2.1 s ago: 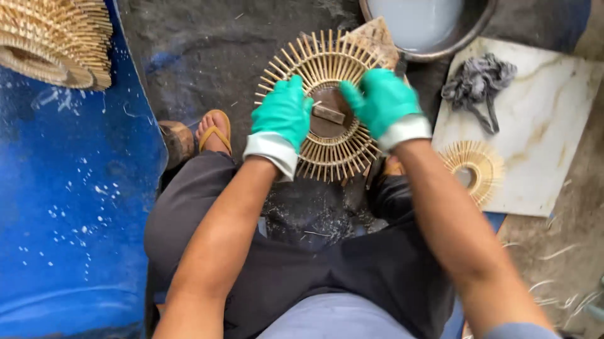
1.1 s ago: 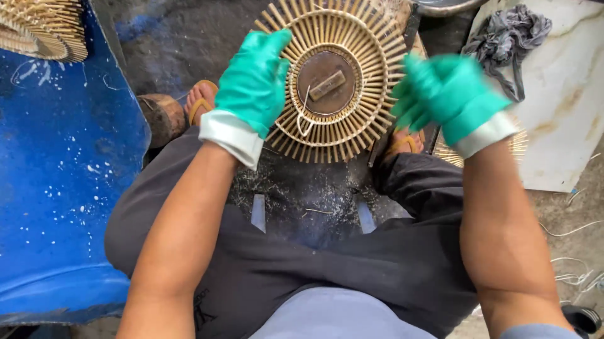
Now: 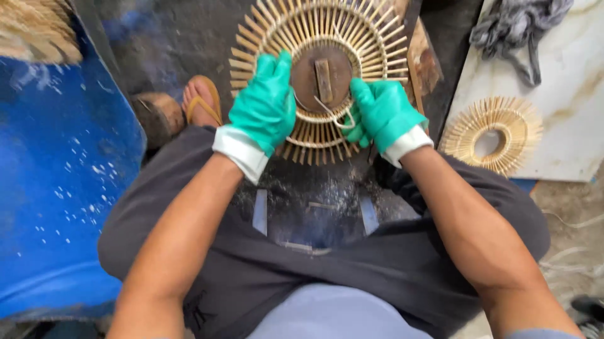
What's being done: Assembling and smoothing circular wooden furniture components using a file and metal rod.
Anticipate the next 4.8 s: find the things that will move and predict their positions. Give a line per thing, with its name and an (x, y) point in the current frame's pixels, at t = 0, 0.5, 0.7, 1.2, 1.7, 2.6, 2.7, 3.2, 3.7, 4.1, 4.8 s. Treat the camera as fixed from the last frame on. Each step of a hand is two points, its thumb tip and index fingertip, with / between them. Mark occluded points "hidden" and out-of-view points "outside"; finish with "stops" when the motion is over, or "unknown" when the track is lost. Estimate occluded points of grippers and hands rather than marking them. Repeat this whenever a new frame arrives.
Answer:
round spoked rattan frame: (323, 78) (320, 83) (321, 88) (315, 85) (312, 78) (315, 82) (315, 80) (325, 93) (327, 89) stops
left hand: (288, 88)/(285, 53) (289, 105)/(281, 72) (281, 102)/(273, 63) (284, 105)/(276, 71) (301, 111)/(283, 36) (332, 108)/(292, 34) (333, 104)/(292, 35) (303, 91)/(292, 63) (321, 60)/(298, 60) (309, 50)/(290, 47) (298, 69)/(286, 77)
right hand: (353, 83)/(351, 106) (351, 93)/(351, 120) (364, 63)/(375, 94) (333, 51)/(360, 73) (424, 5)/(411, 37) (325, 53)/(346, 66) (326, 47)/(348, 61) (356, 36)/(380, 55) (348, 69)/(366, 99) (339, 60)/(358, 81) (338, 53)/(367, 65)

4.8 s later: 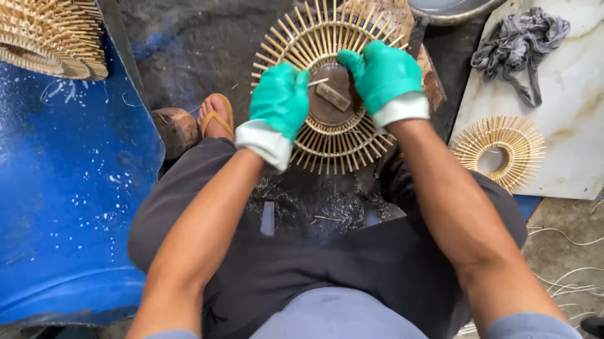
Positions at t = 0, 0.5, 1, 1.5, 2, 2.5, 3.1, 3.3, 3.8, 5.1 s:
round spoked rattan frame: (332, 89) (327, 87) (329, 88) (330, 74) (327, 71) (325, 70) (324, 68) (322, 65) (325, 66) (322, 62)
long dark metal file: (417, 36) (417, 36) (417, 36) (417, 36) (401, 58) (402, 57) (485, 87) (479, 80) (506, 52) (463, 49)
thin flat wooden stick: (422, 101) (422, 101) (422, 101) (422, 101) (422, 101) (422, 101) (422, 101) (422, 101) (457, 49) (451, 85)
left hand: (306, 73)/(294, 81) (288, 95)/(284, 69) (292, 105)/(295, 89) (308, 90)/(302, 53) (325, 108)/(320, 64) (324, 107)/(322, 62) (309, 92)/(322, 55) (327, 102)/(321, 53) (331, 98)/(330, 52) (336, 94)/(323, 50)
right hand: (344, 57)/(370, 69) (350, 56)/(372, 81) (355, 39)/(373, 71) (435, 42)/(450, 59) (399, 104)/(399, 98) (394, 99)/(399, 91) (508, 48)/(489, 66) (452, 66)/(448, 75) (468, 51)/(463, 68) (431, 73)/(443, 80)

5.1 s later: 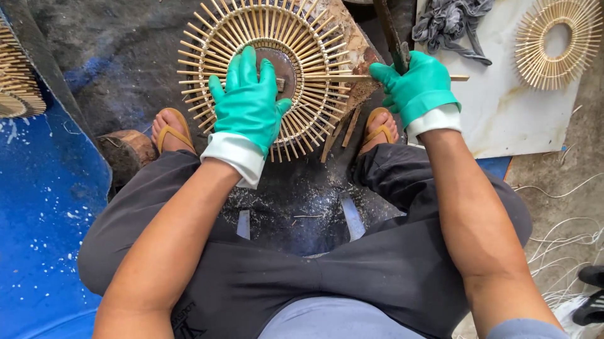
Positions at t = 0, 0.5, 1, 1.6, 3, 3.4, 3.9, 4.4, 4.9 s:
long dark metal file: (394, 42) (440, 77) (468, 141) (453, 158) (407, 74) (411, 72) (409, 74) (355, 219) (366, 212)
thin flat wooden stick: (385, 78) (397, 63) (349, 152) (329, 162) (387, 94) (390, 92) (390, 93) (338, 194) (346, 190)
left hand: (287, 105)/(266, 64) (286, 104)/(267, 62) (288, 106)/(265, 63) (288, 105)/(268, 66) (287, 111)/(267, 50) (280, 113)/(276, 57) (289, 111)/(271, 53) (292, 102)/(254, 53) (287, 115)/(265, 55)
right hand: (373, 69)/(387, 74) (403, 58)/(402, 67) (369, 122)/(359, 113) (354, 127)/(342, 120) (379, 82)/(391, 85) (381, 83)/(392, 87) (380, 82)/(393, 85) (354, 189)/(329, 212) (357, 189)/(340, 213)

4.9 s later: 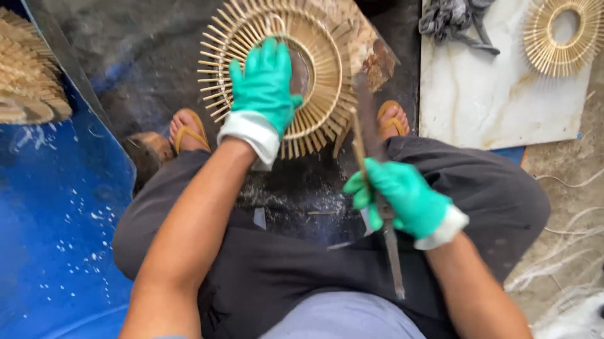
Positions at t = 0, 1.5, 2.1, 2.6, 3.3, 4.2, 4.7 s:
long dark metal file: (379, 184) (401, 66) (404, 62) (416, 60) (442, 82) (462, 59) (411, 54)
thin flat wooden stick: (361, 155) (386, 77) (390, 70) (401, 67) (367, 90) (375, 73) (390, 73)
left hand: (300, 100)/(280, 42) (297, 92)/(278, 43) (296, 93)/(279, 37) (294, 93)/(282, 38) (297, 91)/(282, 33) (282, 83)/(294, 42) (295, 95)/(283, 36)
right hand: (370, 161)/(353, 187) (379, 70)/(396, 76) (383, 63)/(402, 70) (390, 59)/(410, 70) (381, 75)/(378, 69) (393, 58)/(393, 53) (383, 67)/(393, 69)

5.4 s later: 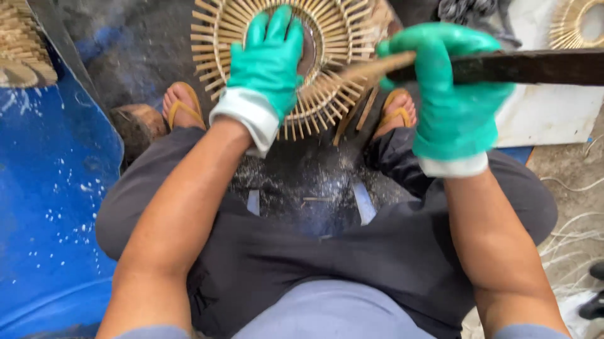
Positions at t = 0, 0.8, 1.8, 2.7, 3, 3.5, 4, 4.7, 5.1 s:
long dark metal file: (477, 69) (448, 52) (485, 58) (443, 39) (433, 46) (435, 41) (434, 41) (387, 149) (369, 190)
thin flat wooden stick: (377, 68) (417, 68) (360, 66) (416, 53) (409, 61) (411, 61) (412, 55) (359, 145) (344, 186)
left hand: (301, 61)/(294, 30) (304, 84)/(292, 19) (307, 71)/(298, 27) (307, 87)/(302, 22) (300, 86)/(308, 26) (304, 89)/(299, 26) (299, 88)/(307, 34) (298, 87)/(303, 35) (303, 80)/(301, 31)
right hand: (404, 38)/(396, 43) (408, 57)/(420, 62) (409, 48)/(408, 50) (410, 45)/(425, 47) (403, 52)/(415, 54) (401, 52)/(415, 53) (405, 45)/(422, 49) (382, 136)/(369, 121) (360, 170)/(349, 154)

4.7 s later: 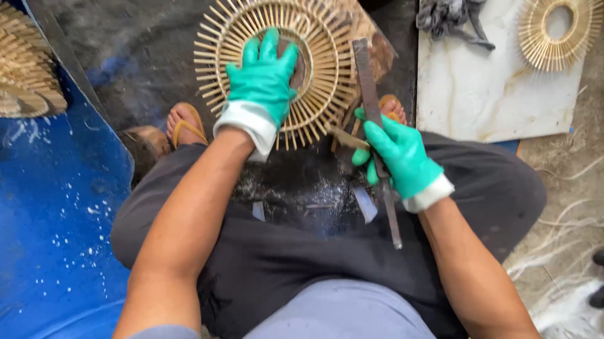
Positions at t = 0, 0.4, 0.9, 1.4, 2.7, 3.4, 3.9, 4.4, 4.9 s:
long dark metal file: (377, 141) (364, 181) (364, 180) (366, 165) (409, 47) (404, 52) (396, 53) (398, 54) (410, 49)
thin flat wooden stick: (351, 140) (340, 179) (339, 166) (343, 161) (395, 57) (394, 59) (387, 63) (389, 57) (400, 50)
left hand: (291, 93)/(293, 47) (295, 87)/(290, 44) (297, 83)/(293, 44) (292, 88)/(308, 59) (279, 73)/(285, 38) (276, 81)/(281, 33) (286, 91)/(290, 42) (294, 92)/(281, 37) (294, 95)/(278, 37)
right hand: (371, 129)/(359, 118) (354, 162)/(343, 150) (362, 157)/(352, 145) (359, 148)/(345, 138) (384, 51)/(400, 49) (380, 55)/(399, 51) (376, 57)/(391, 57) (377, 52)/(395, 48) (389, 45)/(408, 50)

